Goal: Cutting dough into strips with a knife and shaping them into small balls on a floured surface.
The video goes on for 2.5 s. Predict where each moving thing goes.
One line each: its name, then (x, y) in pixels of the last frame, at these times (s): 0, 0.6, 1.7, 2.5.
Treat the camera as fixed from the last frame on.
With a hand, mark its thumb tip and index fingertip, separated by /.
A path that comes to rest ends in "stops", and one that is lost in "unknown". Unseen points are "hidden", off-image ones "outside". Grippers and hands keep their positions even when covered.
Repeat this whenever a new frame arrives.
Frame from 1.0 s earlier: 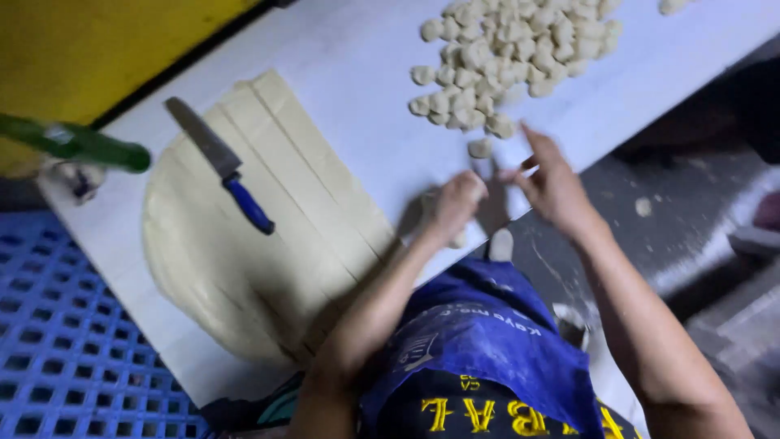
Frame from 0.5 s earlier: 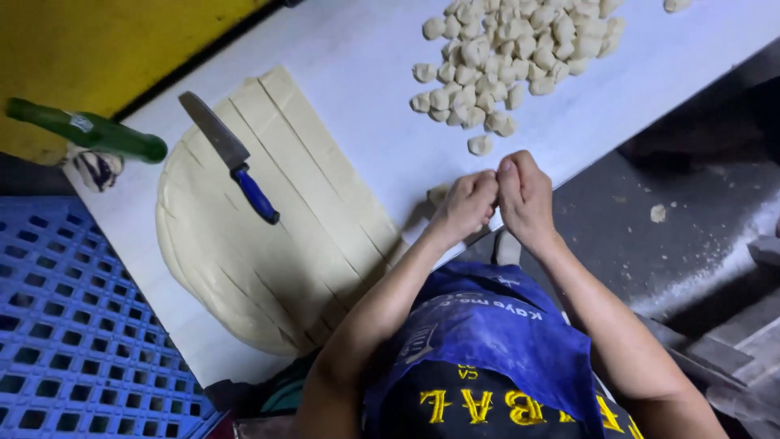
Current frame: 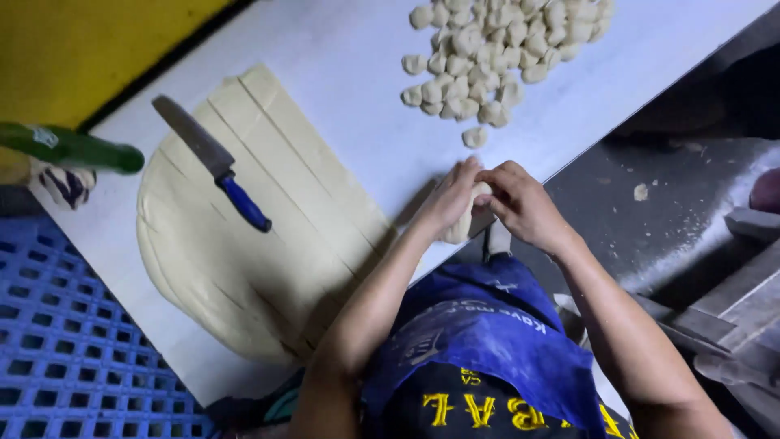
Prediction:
strip of dough: (463, 217) (460, 175) (461, 168) (464, 177)
left hand: (481, 158)/(487, 166) (477, 156)/(483, 163) (452, 153)/(467, 169) (470, 159)/(481, 163)
right hand: (477, 196)/(476, 174) (505, 143)/(514, 97) (458, 172)/(459, 150) (495, 120)/(500, 75)

